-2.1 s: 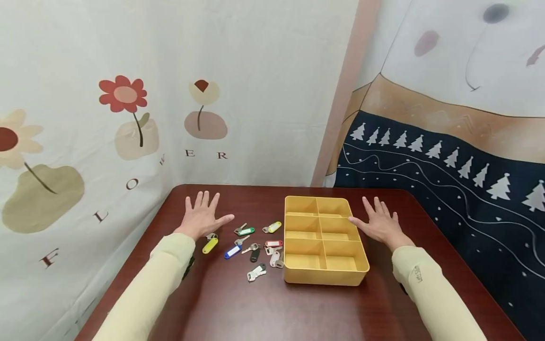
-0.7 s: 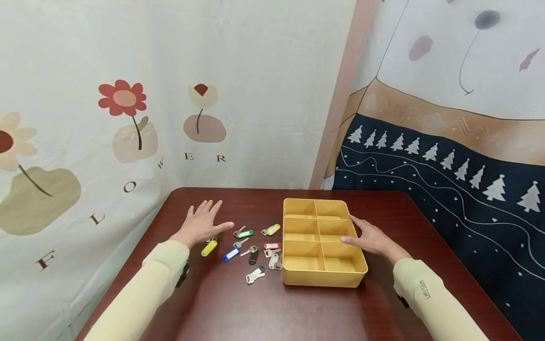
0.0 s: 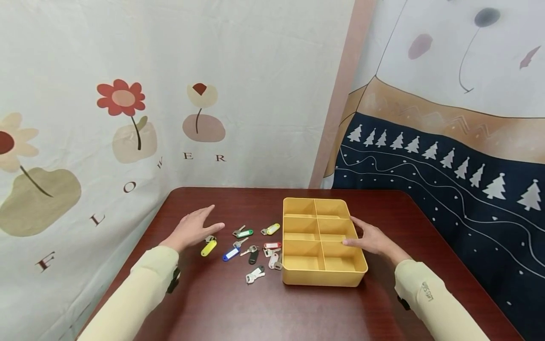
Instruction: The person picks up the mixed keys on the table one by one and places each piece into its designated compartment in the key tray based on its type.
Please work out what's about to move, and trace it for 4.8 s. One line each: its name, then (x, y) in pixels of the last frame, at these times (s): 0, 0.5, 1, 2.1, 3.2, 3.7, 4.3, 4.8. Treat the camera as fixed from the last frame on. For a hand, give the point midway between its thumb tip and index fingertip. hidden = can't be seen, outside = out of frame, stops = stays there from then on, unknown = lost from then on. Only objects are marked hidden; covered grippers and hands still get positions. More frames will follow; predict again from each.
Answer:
left hand: (210, 216) (212, 219) (219, 225) (228, 235) (229, 237) (231, 235) (235, 225) (240, 216)

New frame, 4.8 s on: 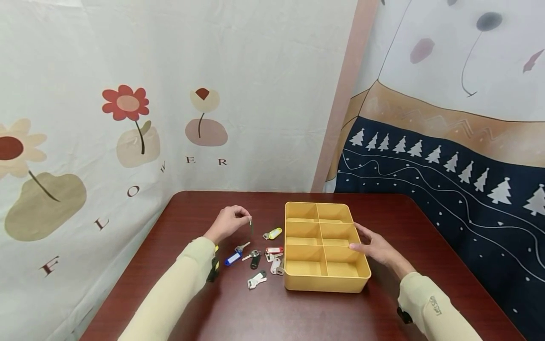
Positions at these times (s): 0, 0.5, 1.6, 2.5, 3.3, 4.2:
key with green tag: (251, 227) (262, 217) (297, 205) hidden hidden hidden
left hand: (242, 220) (254, 210) (291, 196) (299, 196) (279, 194) (249, 200)

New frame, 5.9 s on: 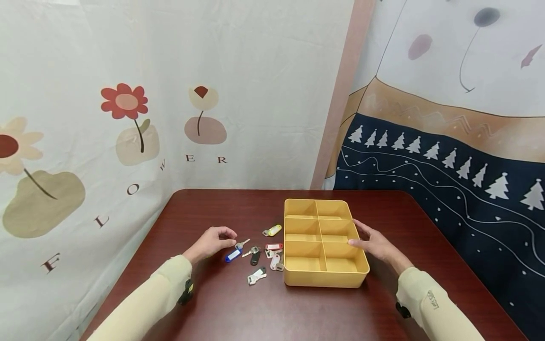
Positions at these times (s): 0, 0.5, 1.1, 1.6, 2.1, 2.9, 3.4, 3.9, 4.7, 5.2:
key with blue tag: (235, 253) (235, 253) (235, 253) (235, 253) (237, 251) (249, 235) (263, 223) (279, 210) (314, 200) (330, 200)
left hand: (227, 241) (230, 245) (230, 249) (231, 249) (232, 245) (240, 227) (255, 214) (272, 202) (308, 190) (325, 191)

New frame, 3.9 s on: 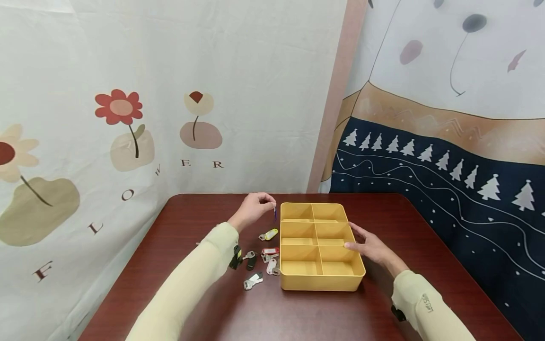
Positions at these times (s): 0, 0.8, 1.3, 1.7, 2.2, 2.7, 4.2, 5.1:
key with blue tag: (275, 213) (309, 203) (325, 203) (332, 208) hidden hidden hidden hidden
left hand: (268, 205) (303, 193) (320, 194) (328, 198) (321, 192) (300, 186) (253, 217) (256, 238)

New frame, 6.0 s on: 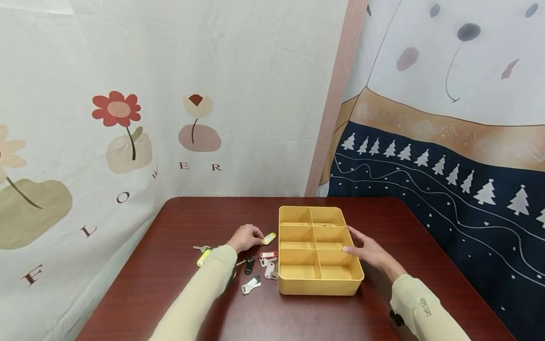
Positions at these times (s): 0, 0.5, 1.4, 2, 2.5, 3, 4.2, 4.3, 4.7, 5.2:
yellow key tag with white label: (268, 239) (269, 239) (265, 232) (260, 225) (262, 219) (266, 210) (292, 214) (295, 217) (300, 229) (296, 247)
left hand: (255, 242) (255, 244) (252, 230) (251, 219) (253, 212) (257, 203) (285, 206) (287, 209) (294, 218) (288, 217)

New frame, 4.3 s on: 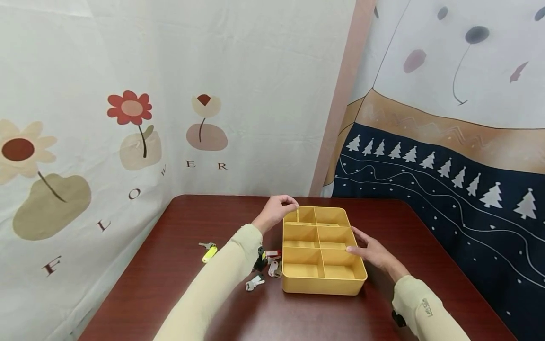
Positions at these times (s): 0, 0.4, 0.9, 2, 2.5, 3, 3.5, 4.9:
yellow key tag with white label: (298, 216) (303, 228) (300, 245) stops
left hand: (291, 207) (298, 216) (292, 215) (254, 211) (238, 212) (221, 215) (209, 224) (204, 246)

